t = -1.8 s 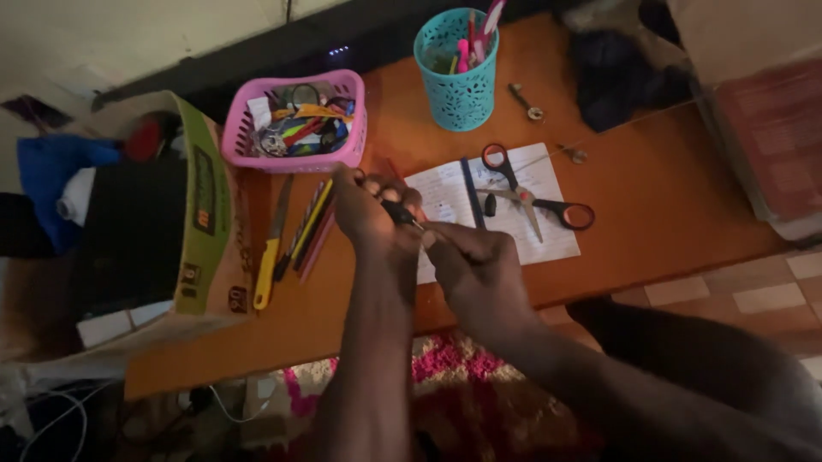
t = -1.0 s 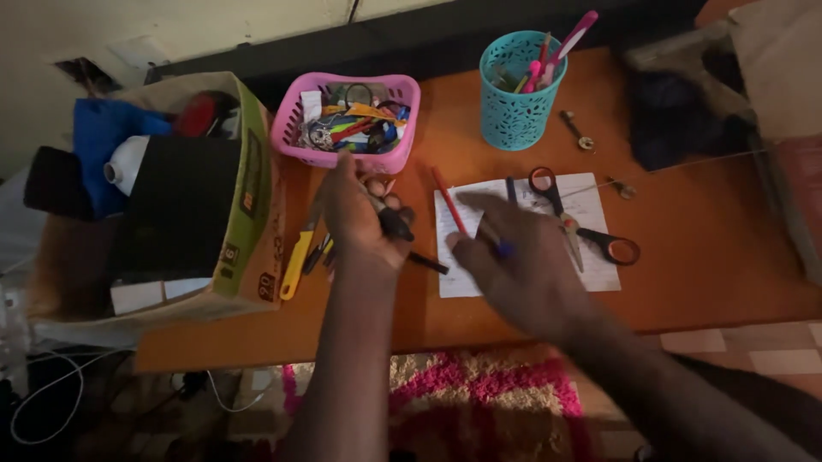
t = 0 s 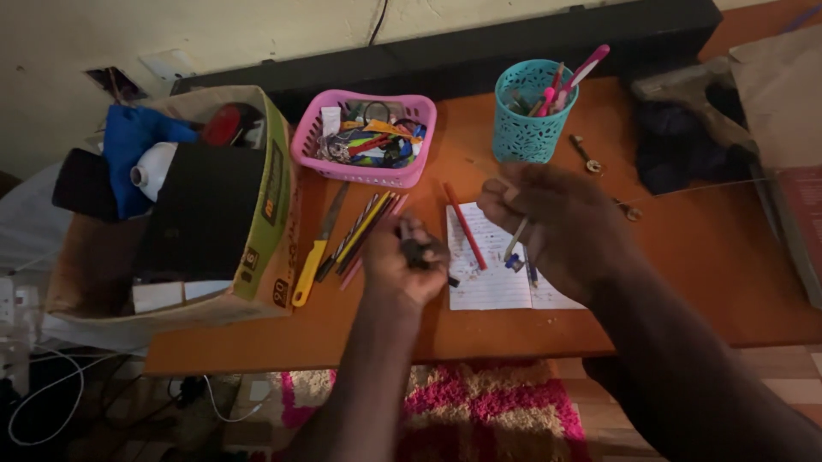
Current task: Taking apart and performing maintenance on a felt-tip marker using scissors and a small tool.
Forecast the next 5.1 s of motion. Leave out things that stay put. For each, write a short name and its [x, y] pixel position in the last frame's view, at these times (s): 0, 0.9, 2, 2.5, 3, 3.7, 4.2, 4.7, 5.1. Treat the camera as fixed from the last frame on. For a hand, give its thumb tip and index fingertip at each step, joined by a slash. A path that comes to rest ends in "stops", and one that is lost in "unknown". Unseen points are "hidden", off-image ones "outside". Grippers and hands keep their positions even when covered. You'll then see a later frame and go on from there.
silver and black marker barrel: [414, 249] [465, 268] [440, 215] [594, 167] [566, 211] [561, 215] [557, 220] [558, 225] [558, 228]
small blue-handled screwdriver: [518, 236] [545, 220] hidden hidden hidden hidden hidden hidden hidden
black marker cap: hidden hidden [429, 267] [457, 272] [470, 261] [463, 270] [459, 268] stops
small black felt nib: hidden hidden hidden hidden [492, 209] [482, 211] [473, 214] stops
left hand: [401, 214]/[404, 217] [435, 179]/[470, 225] [378, 211]/[413, 218] [439, 197]/[454, 207] [474, 205]/[475, 201] [478, 221]/[479, 204] [467, 218]/[474, 203] [456, 212]/[467, 202] [454, 206]/[479, 209]
right hand: [517, 185]/[504, 173] [557, 153]/[523, 170] [387, 133]/[399, 107] [597, 141]/[561, 163] [517, 215]/[511, 224] [500, 223]/[486, 220] [507, 234]/[488, 220] [502, 239]/[486, 223] [497, 243]/[482, 226]

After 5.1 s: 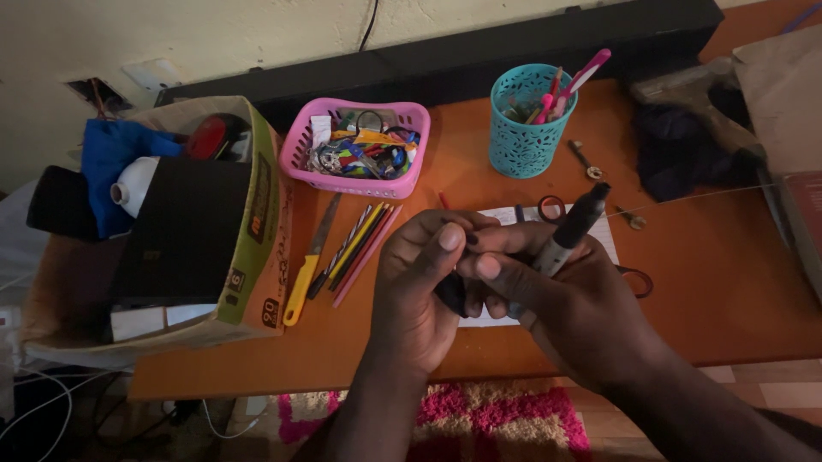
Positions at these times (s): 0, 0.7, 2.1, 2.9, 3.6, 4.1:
silver and black marker barrel: [559, 250] [560, 244] [553, 246] [550, 207] [529, 220] [511, 213]
black marker cap: [451, 294] [455, 295] [456, 294] [453, 263] [434, 257] [437, 255]
small black felt nib: [469, 237] [466, 222] [474, 220] [519, 245] [496, 229] hidden
left hand: [446, 229]/[474, 231] [456, 234]/[476, 205] [458, 237]/[472, 209] [509, 252]/[509, 246] [487, 237]/[481, 236] [490, 240]/[468, 191]
right hand: [494, 266]/[477, 248] [497, 249]/[483, 251] [493, 254]/[476, 254] [586, 173]/[567, 212] [568, 188]/[543, 218] [535, 200]/[526, 227]

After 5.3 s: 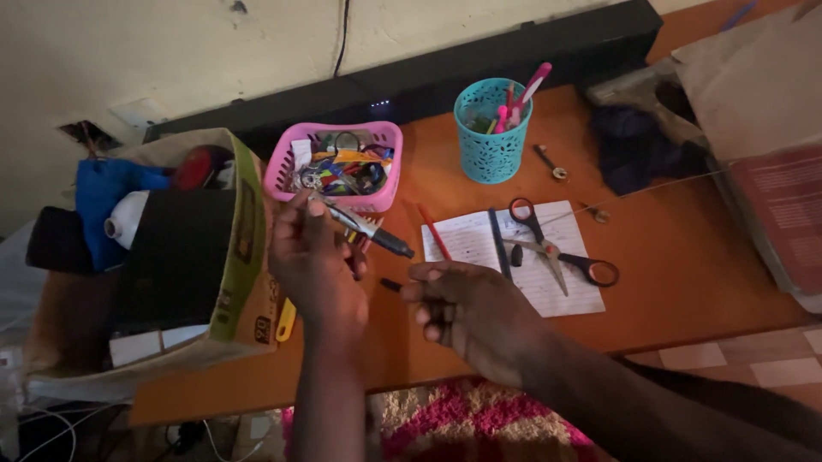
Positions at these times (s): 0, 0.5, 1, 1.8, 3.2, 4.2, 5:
silver and black marker barrel: [362, 227] [340, 225] [346, 270] [364, 241] [440, 294] [615, 192] [542, 204]
black marker cap: [351, 263] [344, 271] [334, 270] [311, 268] hidden hidden hidden
left hand: [318, 203]/[318, 196] [305, 214]/[320, 229] [318, 236]/[325, 234] [333, 224]/[317, 202] [431, 236]/[418, 239] [399, 243]/[388, 238] [445, 234]/[441, 226]
right hand: [435, 281]/[418, 280] [425, 284]/[411, 284] [431, 284]/[421, 289] [439, 268]/[423, 280] [431, 259]/[418, 255] [579, 250]/[579, 205] [606, 149]/[658, 101]

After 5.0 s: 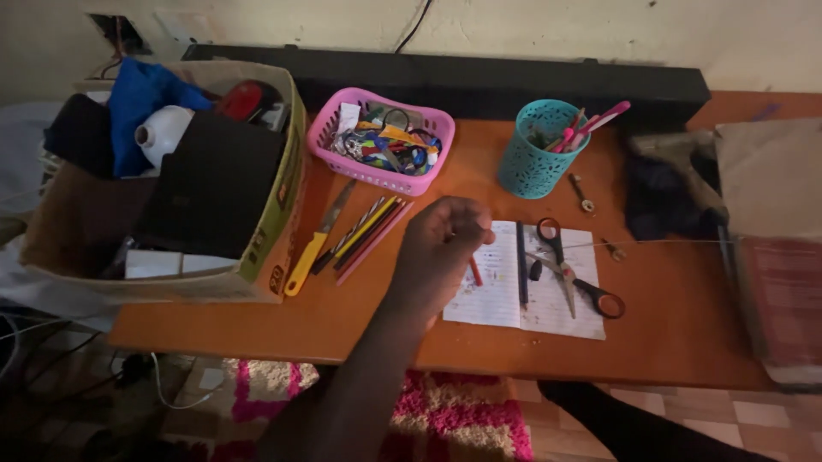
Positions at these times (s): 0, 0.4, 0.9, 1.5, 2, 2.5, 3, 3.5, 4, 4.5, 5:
silver and black marker barrel: [593, 223] [558, 219] [585, 203] [588, 202] [582, 203] [503, 223] [507, 233] [465, 215] [484, 224] [515, 235] [499, 219]
long thin wire: [674, 240] [674, 240] [674, 240] [674, 240] [674, 240] [674, 240] [658, 228] [642, 217] [621, 228] [592, 241] [588, 230]
left hand: [489, 228]/[484, 220] [487, 226]/[492, 224] [525, 264]/[527, 253] [532, 254]/[528, 249] [514, 246]/[513, 248] [494, 248]/[488, 237] [497, 248]/[485, 229] [458, 227]/[445, 207] [471, 236]/[456, 214] [505, 246]/[491, 230] [490, 227]/[476, 214]
right hand: [681, 187]/[755, 156] [552, 223]/[606, 186] [583, 201]/[641, 177] [598, 185]/[616, 172] [580, 195]/[625, 168] [616, 230]/[617, 211] [673, 247]/[649, 238] [632, 219]/[677, 236] [604, 231]/[633, 240] [593, 253]/[589, 245] [593, 249]/[582, 237]

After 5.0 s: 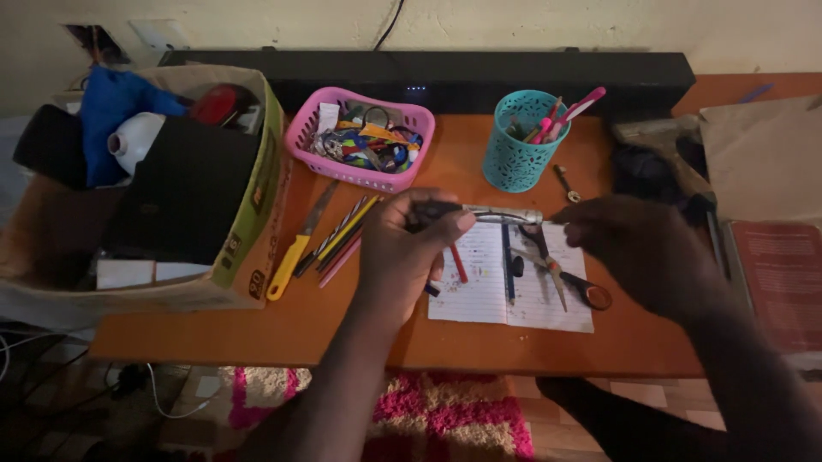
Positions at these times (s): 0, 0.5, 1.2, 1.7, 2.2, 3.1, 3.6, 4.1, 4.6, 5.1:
silver and black marker barrel: [478, 213] [470, 208] [472, 212] [474, 218] [472, 218] [373, 188] [453, 236] [494, 243] [502, 252] [510, 245]
black marker cap: hidden hidden hidden hidden hidden [345, 238] [401, 262] [439, 282] [443, 292] hidden
long thin wire: [565, 221] [578, 213] [554, 219] [545, 226] [540, 226] [553, 233] [631, 215] [661, 242] stops
left hand: [468, 221]/[455, 209] [457, 216]/[446, 207] [459, 217]/[446, 209] [458, 217]/[451, 210] [457, 221]/[447, 209] [308, 184]/[332, 177] [392, 195]/[400, 192] [437, 212]/[457, 207] [458, 232]/[459, 203] [463, 218]/[458, 213]
right hand: [576, 239]/[565, 228] [602, 224]/[597, 216] [568, 236]/[563, 223] [558, 245]/[548, 234] [554, 258]/[546, 234] [559, 237]/[556, 225] [636, 212]/[640, 204] [497, 272]/[479, 245] [491, 280]/[484, 245] [503, 271]/[509, 247]

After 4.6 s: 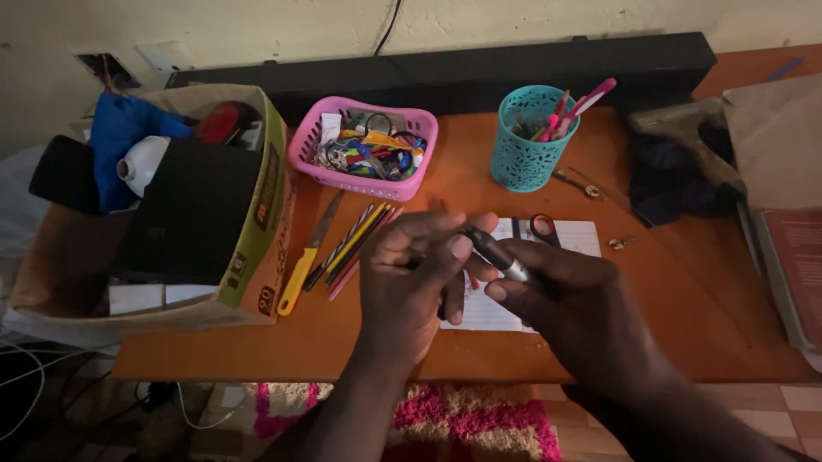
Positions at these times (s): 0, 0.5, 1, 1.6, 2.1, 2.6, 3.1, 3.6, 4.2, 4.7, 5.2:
silver and black marker barrel: [503, 261] [514, 252] [502, 252] [461, 237] [408, 242] [452, 258] [450, 279] [458, 280] [465, 280] [470, 294] [424, 254]
black marker cap: [443, 305] hidden hidden hidden [398, 275] [432, 286] [434, 298] hidden hidden hidden [404, 273]
small black felt nib: hidden hidden hidden hidden hidden hidden [502, 241] [502, 248] [506, 247] [491, 257] [476, 267]
left hand: [456, 243]/[456, 212] [461, 227]/[457, 222] [482, 233]/[468, 231] [443, 219]/[437, 196] [394, 196]/[395, 180] [446, 217]/[449, 207] [465, 238]/[461, 215] [481, 243]/[484, 245] [494, 248]/[490, 257] [492, 253]/[487, 263] [387, 202]/[400, 211]
right hand: [495, 290]/[486, 253] [508, 279]/[513, 254] [501, 264]/[493, 247] [518, 242]/[494, 254] [516, 253]/[489, 245] [519, 248]/[497, 268] [518, 265]/[510, 245] [511, 267]/[495, 261] [517, 258]/[514, 268] [537, 235]/[527, 245] [497, 282]/[483, 274]

